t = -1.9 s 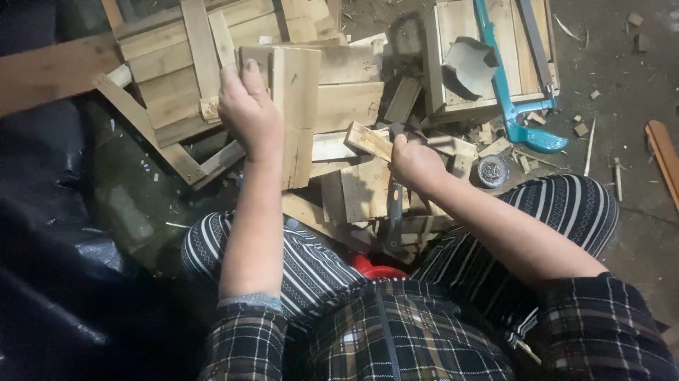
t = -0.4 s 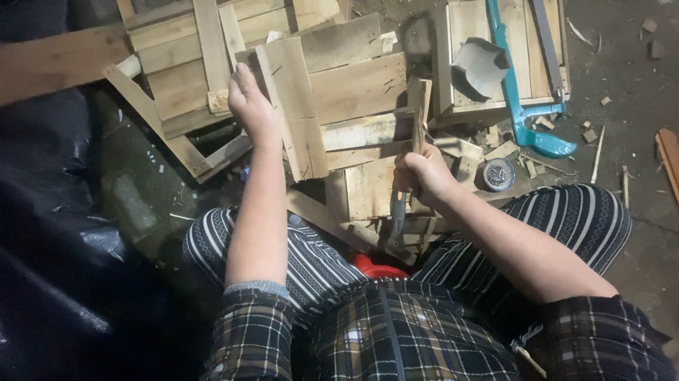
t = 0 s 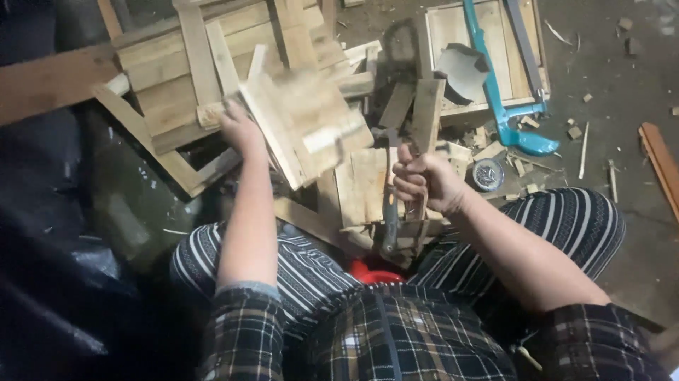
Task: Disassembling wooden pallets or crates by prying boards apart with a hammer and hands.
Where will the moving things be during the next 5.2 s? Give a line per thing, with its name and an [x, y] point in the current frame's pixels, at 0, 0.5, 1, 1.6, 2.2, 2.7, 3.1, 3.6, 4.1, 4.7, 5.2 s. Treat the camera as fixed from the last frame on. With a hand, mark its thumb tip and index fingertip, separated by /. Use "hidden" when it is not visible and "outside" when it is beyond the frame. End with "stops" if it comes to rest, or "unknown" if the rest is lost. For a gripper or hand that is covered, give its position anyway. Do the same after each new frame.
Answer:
small panel of nailed wooden boards: [306, 125] [338, 166] stops
short wooden slat with nails: [425, 138] [405, 165] [377, 147] [381, 152] [350, 132] [344, 115] [336, 115] [289, 126] [295, 126] [303, 117] [330, 112]
claw hammer with black grip: [390, 190] [390, 190] [390, 190] [390, 190] [390, 190] [390, 190] [389, 179] [391, 173] [381, 175] [433, 121] [467, 154]
left hand: [230, 104]/[232, 105] [344, 118]/[345, 108] [369, 130]/[365, 117] [377, 136]/[378, 125] [324, 108]/[336, 96] [309, 98]/[314, 102] [303, 96]/[301, 96] [240, 80]/[272, 79] [227, 86]/[270, 71] [243, 77]/[259, 67] [283, 49]/[303, 48]
right hand: [409, 167]/[417, 165] [406, 185]/[373, 179] [382, 163]/[378, 166] [386, 150]/[391, 146] [408, 179]/[407, 177] [389, 200]/[400, 193] [394, 181]/[401, 177] [401, 185]/[405, 186] [397, 229]/[389, 219] [483, 103]/[494, 95] [588, 80]/[520, 90]

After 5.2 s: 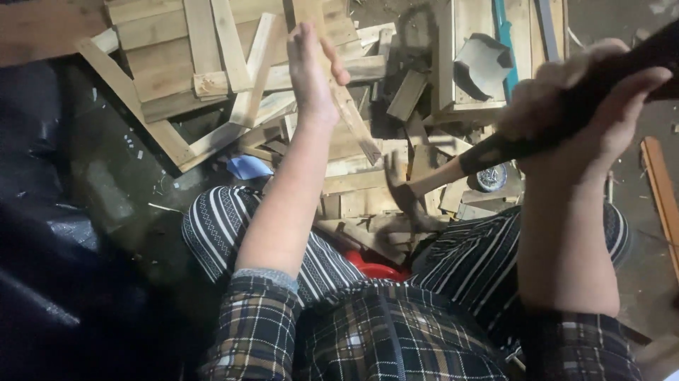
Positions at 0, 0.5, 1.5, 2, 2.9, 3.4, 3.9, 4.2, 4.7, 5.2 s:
short wooden slat with nails: [342, 101] [346, 104] [333, 108] [328, 124] [380, 123] [375, 127] [368, 147] [356, 153] [395, 172] [430, 209]
claw hammer with black grip: [488, 156] [485, 162] [483, 175] [496, 186] [492, 174] [473, 181] [467, 185] [510, 179] [604, 170] outside
left hand: [301, 28]/[319, 30] [311, 25]/[333, 17] [304, 45]/[311, 38] [285, 80]/[291, 82] [387, 75]/[407, 72] [385, 61]/[409, 80] [401, 91]/[402, 91] [368, 86]/[378, 92] [421, 155]/[433, 137] [459, 198]/[473, 187]
right hand: [652, 87]/[565, 92] [666, 105]/[561, 97] outside/[561, 176] [597, 245]/[609, 252] outside/[567, 173] [643, 207]/[530, 205] [622, 233]/[514, 210] [666, 210]/[662, 237] outside outside

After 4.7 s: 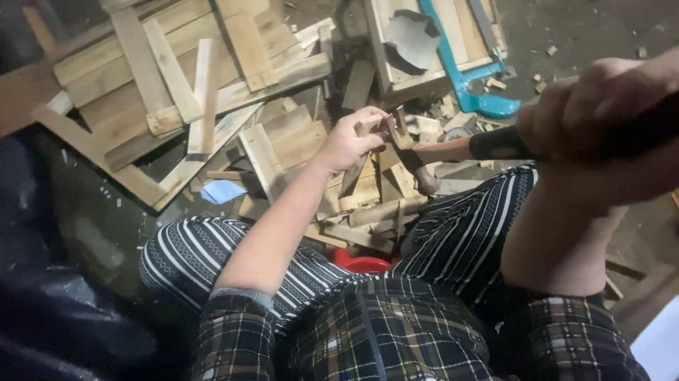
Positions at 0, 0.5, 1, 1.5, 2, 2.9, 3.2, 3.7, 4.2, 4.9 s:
short wooden slat with nails: [359, 164] [406, 192] [408, 211] [427, 174] [384, 157] [318, 123] [311, 124] [324, 121] [335, 136] [309, 149]
claw hammer with black grip: [493, 145] [578, 167] [593, 186] [575, 180] [477, 178] [351, 210] [335, 208] [365, 202] [409, 190] [409, 200]
left hand: [380, 142]/[388, 121] [433, 174]/[444, 161] [444, 160]/[442, 158] [437, 115]/[446, 128] [389, 85]/[403, 101] [307, 69]/[320, 73] [300, 72]/[310, 78] [307, 63]/[330, 75] [341, 89]/[348, 75] [255, 74]/[281, 99]
right hand: outside/[609, 120] outside/[651, 133] outside/[650, 151] outside/[612, 144] [570, 122]/[511, 120] [380, 236]/[384, 221] [329, 219]/[345, 224] [396, 210]/[399, 209] [504, 173]/[482, 179] [475, 183]/[461, 180]

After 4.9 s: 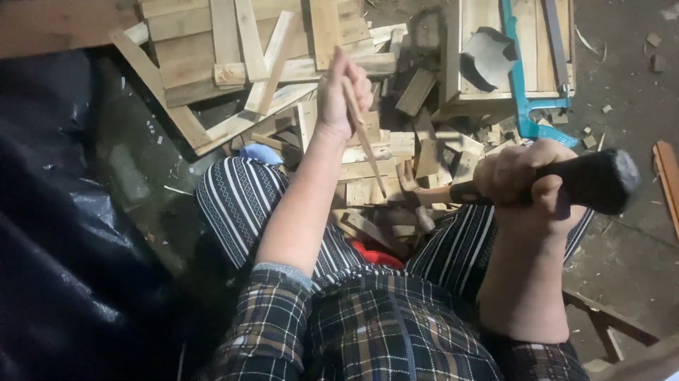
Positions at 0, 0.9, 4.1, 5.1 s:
short wooden slat with nails: [363, 135] [368, 166] [377, 135] [344, 152]
claw hammer with black grip: [472, 193] [448, 178] [494, 170] [395, 144]
left hand: [337, 52]/[351, 82] [321, 139]/[326, 148] [379, 196]/[380, 207] [348, 128]/[343, 120]
right hand: [549, 186]/[528, 185] [469, 141]/[461, 152] [514, 241]/[572, 236] [405, 112]/[401, 118]

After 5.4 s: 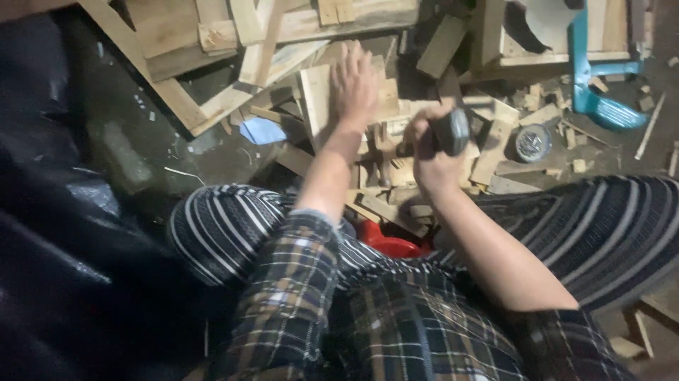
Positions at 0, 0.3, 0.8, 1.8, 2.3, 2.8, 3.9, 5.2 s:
small panel of nailed wooden boards: [345, 111] [345, 111] [345, 111] [345, 111] [345, 111] [345, 111] [345, 111] [378, 121]
short wooden slat with nails: [366, 125] [369, 126] [356, 131] [368, 132] [373, 131] [341, 97] [288, 116] [288, 116]
claw hammer with black grip: [412, 146] [392, 147] [391, 198] [491, 214] [610, 237] [578, 226] [555, 225] [550, 219]
left hand: [375, 72]/[369, 55] [382, 73]/[371, 50] [344, 77]/[330, 59] [428, 169]/[420, 163] [387, 146]/[386, 139] [348, 85]/[344, 78] [351, 137]/[314, 127] [324, 108]/[316, 102]
right hand: [419, 127]/[423, 118] [376, 155]/[393, 149] [383, 239]/[390, 241] [481, 240]/[502, 263] [668, 249]/[672, 262] [643, 218]/[647, 234] [581, 205]/[606, 208] [567, 197]/[582, 200]

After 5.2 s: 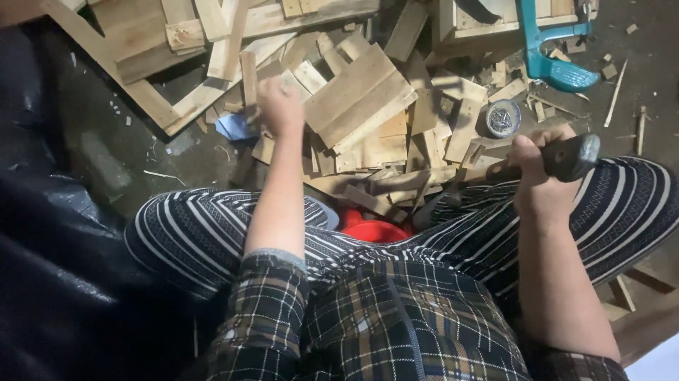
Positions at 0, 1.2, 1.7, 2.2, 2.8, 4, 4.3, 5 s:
small panel of nailed wooden boards: [350, 97] [362, 93] [337, 116] [340, 118] [347, 124] [370, 127] [372, 121] [368, 122]
claw hammer with black grip: [511, 169] [505, 164] [486, 167] [471, 176] [426, 136] [421, 101] [410, 100] [390, 112]
left hand: [293, 87]/[286, 83] [346, 94]/[347, 92] [341, 114]/[325, 117] [352, 114]/[344, 123] [323, 122]/[328, 127] [333, 132]/[313, 95] [348, 145]/[326, 131] [350, 142]/[326, 130]
right hand: [525, 145]/[540, 147] [514, 137]/[514, 139] [489, 138]/[482, 142] [510, 137]/[486, 140] [507, 70]/[480, 78] [475, 32]/[462, 39] [437, 32]/[436, 33] [390, 68]/[397, 60]

